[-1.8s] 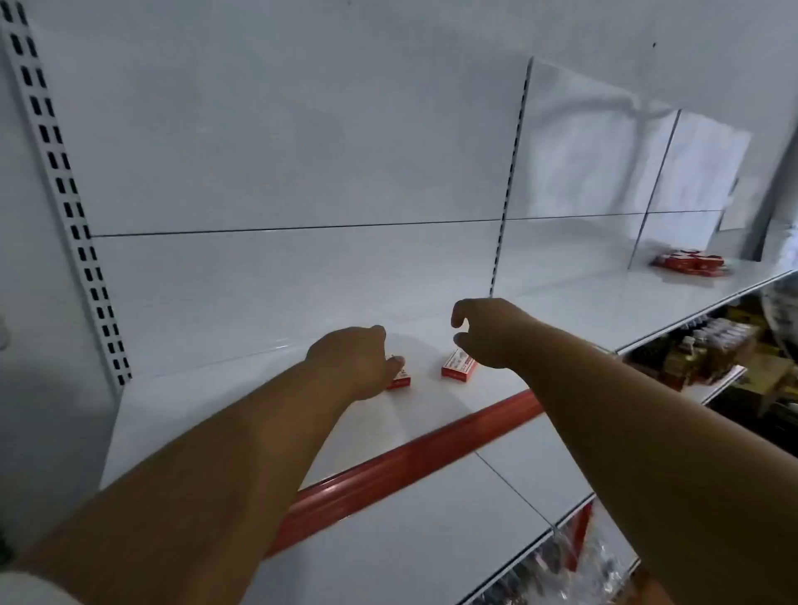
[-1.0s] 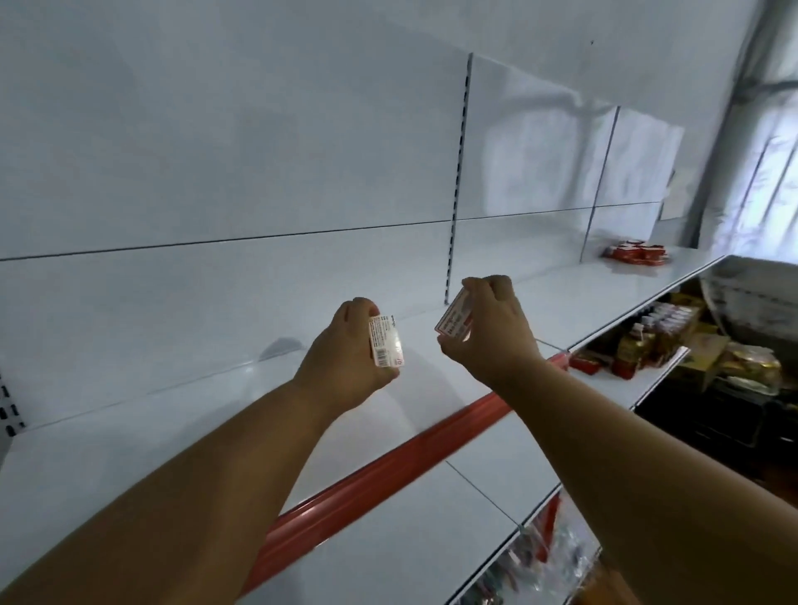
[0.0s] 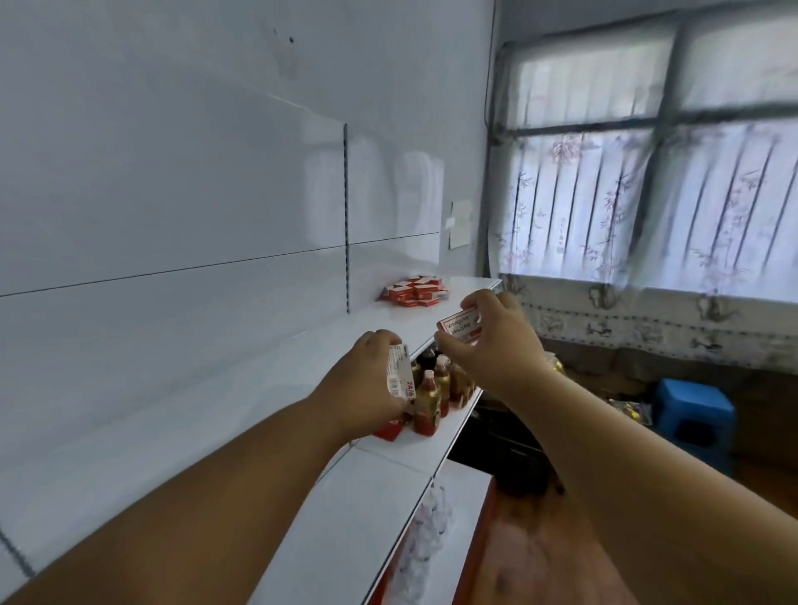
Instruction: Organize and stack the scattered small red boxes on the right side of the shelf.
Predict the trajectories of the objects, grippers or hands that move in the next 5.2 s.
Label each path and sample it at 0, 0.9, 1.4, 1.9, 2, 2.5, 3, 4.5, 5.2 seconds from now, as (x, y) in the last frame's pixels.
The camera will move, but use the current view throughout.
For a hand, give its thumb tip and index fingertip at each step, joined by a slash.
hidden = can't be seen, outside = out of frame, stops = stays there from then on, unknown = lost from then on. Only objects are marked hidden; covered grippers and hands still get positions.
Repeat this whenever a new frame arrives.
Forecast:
small red staple box: (399, 372) (462, 279) (412, 274) (407, 279) stops
small red staple box: (461, 324) (490, 257) (427, 260) (407, 280) stops
small red staple box: hidden hidden (422, 291) (422, 291) (422, 291) (423, 288) (432, 244) (443, 276) (444, 276)
small red staple box: hidden hidden (434, 279) (434, 279) (434, 279) (436, 282) (445, 245) (446, 274) (448, 273)
left hand: (414, 400)/(404, 339) (475, 286)/(461, 262) (426, 277)/(407, 258) (416, 274)/(412, 268) (416, 278)/(419, 274) (426, 291)/(420, 282) (436, 247)/(431, 242) (443, 275)/(439, 277) (436, 263)/(433, 264)
right hand: (435, 333)/(461, 300) (483, 257)/(491, 244) (428, 262)/(431, 252) (415, 269)/(414, 266) (420, 271)/(422, 269) (428, 280)/(423, 276) (441, 247)/(438, 242) (448, 271)/(444, 273) (436, 262)/(433, 261)

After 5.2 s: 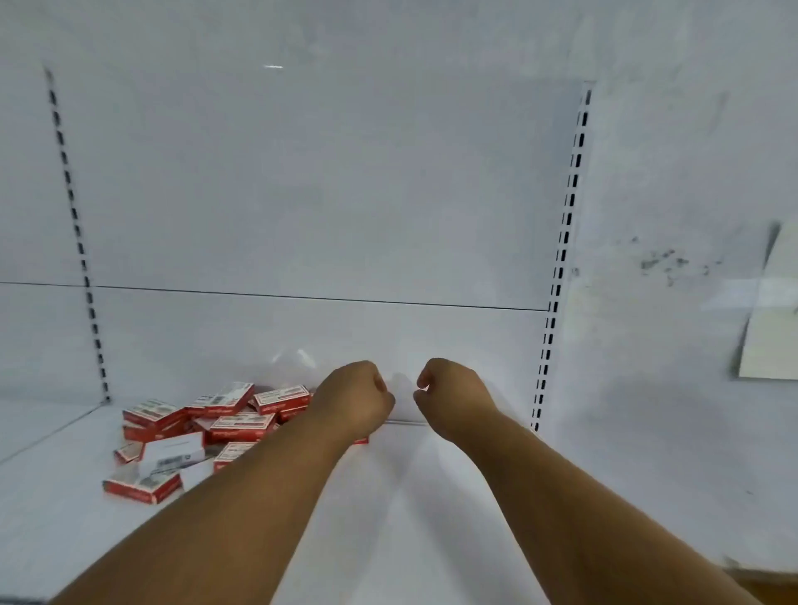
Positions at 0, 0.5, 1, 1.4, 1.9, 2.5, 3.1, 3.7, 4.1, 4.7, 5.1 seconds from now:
small red staple box: (229, 398) (229, 398) (229, 398) (229, 398) (229, 398) (229, 398) (229, 398) (229, 398) (235, 393) (239, 354) (248, 337)
small red staple box: (282, 399) (282, 399) (282, 399) (282, 399) (282, 399) (282, 399) (282, 399) (282, 399) (295, 398) (304, 356) (299, 346)
small red staple box: hidden hidden (279, 338) (307, 331) (464, 434) (513, 488) stops
small red staple box: hidden (329, 406) (334, 349) (335, 337) (514, 434) (554, 487) stops
left hand: (385, 391)/(382, 391) (274, 398)/(276, 373) (271, 349)/(263, 336) (288, 346)/(289, 333) (447, 442)/(447, 442) (499, 486)/(485, 504) (385, 427)/(374, 442) (234, 391)/(213, 381) (245, 394)/(239, 381) (204, 341)/(220, 351) (241, 342)/(241, 332)
right hand: (422, 389)/(420, 383) (319, 415)/(340, 410) (334, 358)/(338, 345) (347, 340)/(347, 319) (522, 433)/(527, 414) (559, 474)/(576, 471) (417, 415)/(417, 407) (273, 396)/(304, 399) (292, 399)/(304, 396) (321, 339)/(319, 344) (300, 347)/(310, 330)

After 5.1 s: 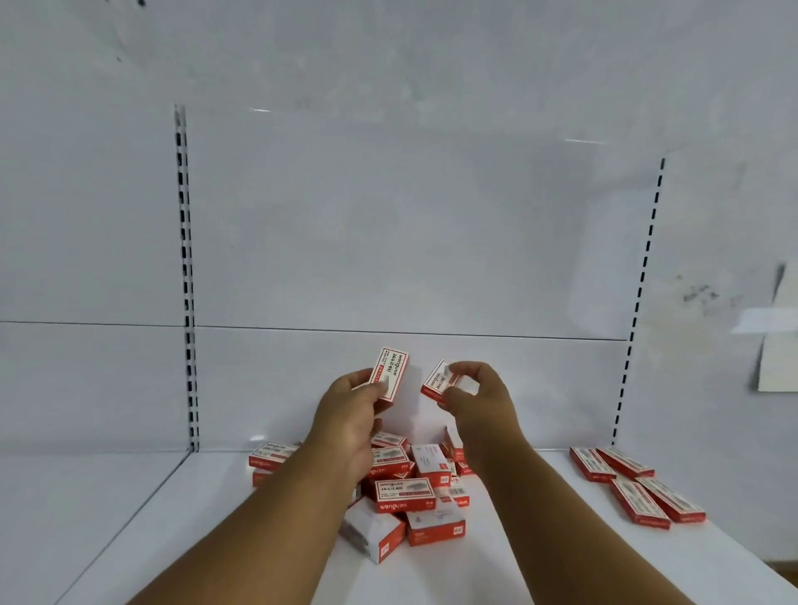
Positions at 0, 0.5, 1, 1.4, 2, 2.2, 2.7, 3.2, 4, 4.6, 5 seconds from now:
small red staple box: (388, 375) (511, 398) (598, 450) (597, 459) stops
small red staple box: (440, 382) (566, 399) (625, 450) (617, 455) (625, 454) stops
white and red staple box: (431, 463) (431, 463) (431, 463) (431, 463) (430, 440) (429, 431) (427, 410) (372, 398) (149, 434) (139, 466) (131, 464)
white and red staple box: (462, 445) (462, 445) (462, 445) (462, 445) (462, 445) (462, 445) (473, 417) (425, 384) (215, 428) (225, 471) (223, 466)
left hand: (382, 381)/(377, 370) (513, 411)/(495, 388) (589, 456)/(596, 436) (608, 456)/(577, 434) (484, 438)/(473, 425) (459, 457)/(443, 432) (444, 437)/(429, 384) (369, 412)/(374, 368) (174, 434)/(185, 401) (196, 450)/(191, 458) (194, 448)/(181, 454)
right hand: (440, 383)/(450, 367) (579, 396)/(576, 375) (626, 434)/(632, 444) (622, 437)/(623, 438) (513, 424)/(507, 422) (462, 428)/(470, 423) (457, 426)/(461, 424) (433, 381)/(432, 365) (225, 425)/(219, 407) (233, 440)/(244, 438) (227, 430)/(244, 433)

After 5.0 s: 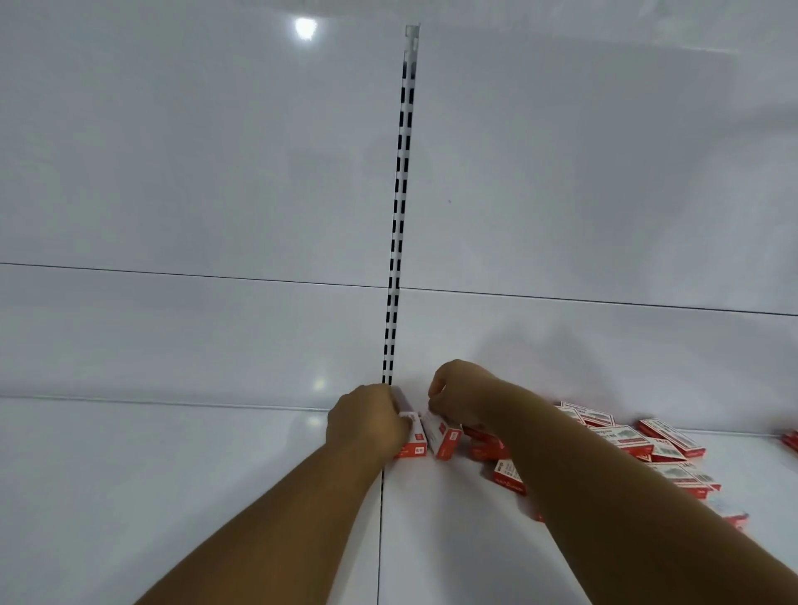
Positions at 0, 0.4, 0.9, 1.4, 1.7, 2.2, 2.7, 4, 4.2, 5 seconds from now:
white and red staple box: (413, 435) (421, 437) (433, 439) (446, 442) stops
small red staple box: hidden hidden (484, 420) (493, 394) (540, 417) (570, 400) (587, 386) outside outside outside
small red staple box: hidden hidden hidden hidden hidden (615, 436) (683, 400) outside outside outside
white and red staple box: hidden hidden hidden (540, 411) (572, 409) (588, 413) stops
left hand: (403, 413)/(400, 420) (423, 403)/(429, 399) (510, 454)/(483, 393) (511, 429)/(496, 363) (553, 451)/(543, 378) (601, 441)/(577, 360) (611, 425)/(590, 349) outside outside (658, 483)/(631, 447)
right hand: (435, 397)/(443, 400) (455, 393)/(457, 396) (505, 434)/(488, 400) (543, 417)/(549, 382) (581, 424)/(583, 403) (592, 455)/(611, 415) (675, 412)/(675, 406) outside outside (680, 460)/(673, 448)

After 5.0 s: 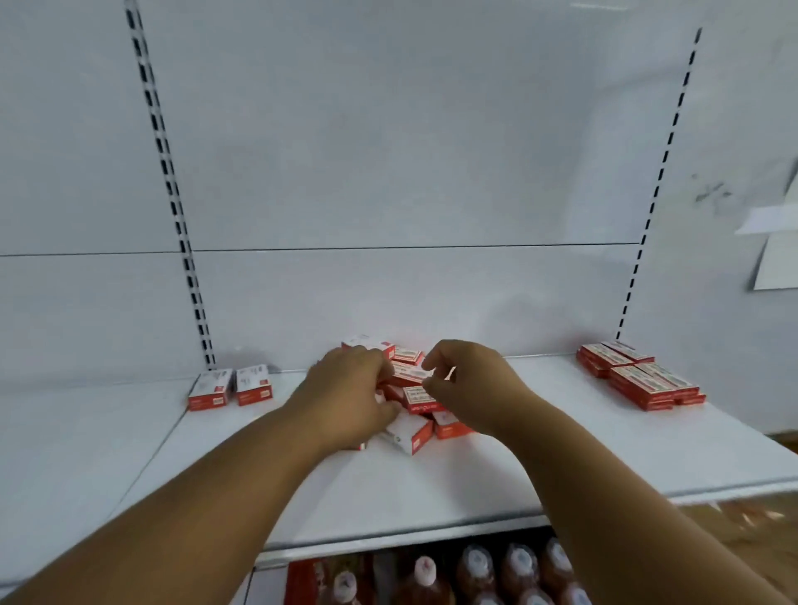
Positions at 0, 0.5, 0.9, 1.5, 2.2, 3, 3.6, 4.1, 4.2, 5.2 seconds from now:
white and red staple box: (360, 402) (363, 399) (358, 382) (315, 355) (241, 367) (214, 400) (194, 424) stops
white and red staple box: (408, 430) (408, 430) (403, 400) (395, 354) (294, 376) (242, 422) stops
small red staple box: (421, 398) (421, 398) (421, 398) (421, 398) (421, 398) (421, 398) (435, 391) (492, 336) (492, 334) (632, 318)
small red staple box: (409, 373) (409, 373) (409, 373) (409, 373) (409, 373) (409, 373) (409, 373) hidden hidden (572, 337)
left hand: (403, 399)/(394, 373) (365, 412)/(358, 374) (362, 405)/(350, 355) (269, 343)/(314, 361) (221, 367)/(213, 350) (239, 391)/(238, 384) (385, 373)/(404, 339) (417, 375)/(435, 333) (424, 376)/(437, 332) (553, 333)/(566, 320)
right hand: (428, 378)/(424, 369) (424, 397)/(426, 368) (370, 427)/(392, 387) (409, 336)/(395, 357) (301, 374)/(306, 355) (290, 366)/(293, 359) (447, 399)/(443, 369) (491, 366)/(502, 345) (489, 359)/(496, 338) (638, 321)/(640, 310)

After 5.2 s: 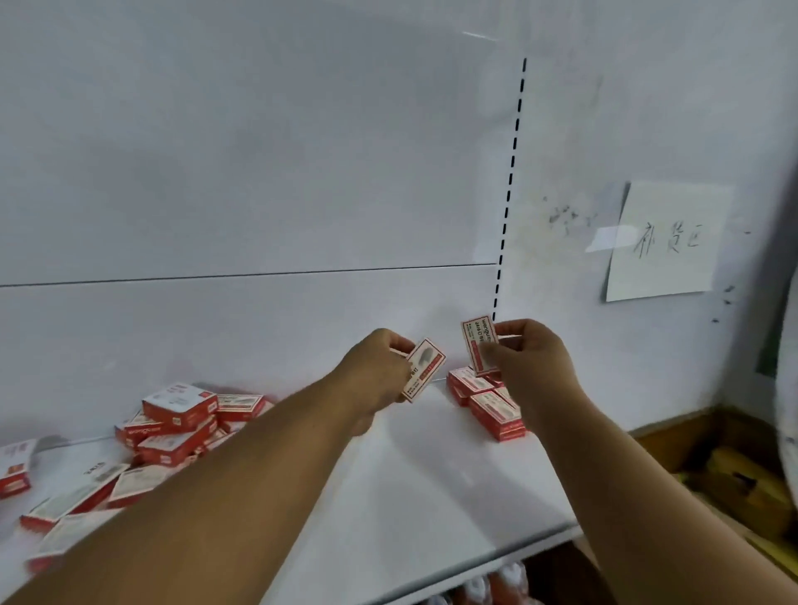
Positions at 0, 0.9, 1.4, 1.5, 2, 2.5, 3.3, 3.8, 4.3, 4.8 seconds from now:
small red staple box: (480, 344) (492, 367) stops
small red staple box: (421, 369) (471, 371) stops
small red staple box: (299, 422) (299, 422) (299, 422) (299, 422) (309, 418) (297, 349) (313, 363) (487, 378) (503, 397) (502, 401)
small red staple box: (333, 406) (333, 406) (333, 406) (333, 406) (333, 402) (355, 354) (353, 354) (522, 365) (523, 393) (524, 398)
left hand: (403, 367)/(415, 351) (468, 360)/(460, 364) (350, 373)/(352, 368) (315, 378)/(321, 368) (290, 417)/(308, 398) (293, 352)/(289, 331) (300, 360)/(302, 356) (475, 382)/(472, 380) (489, 394)/(484, 403) (490, 388)/(481, 395)
right hand: (486, 348)/(487, 335) (486, 349)/(494, 354) (402, 364)/(409, 365) (372, 376)/(376, 375) (339, 406)/(346, 399) (348, 362)/(350, 346) (355, 364)/(350, 348) (530, 366)/(533, 355) (531, 383)/(536, 383) (531, 375)/(528, 377)

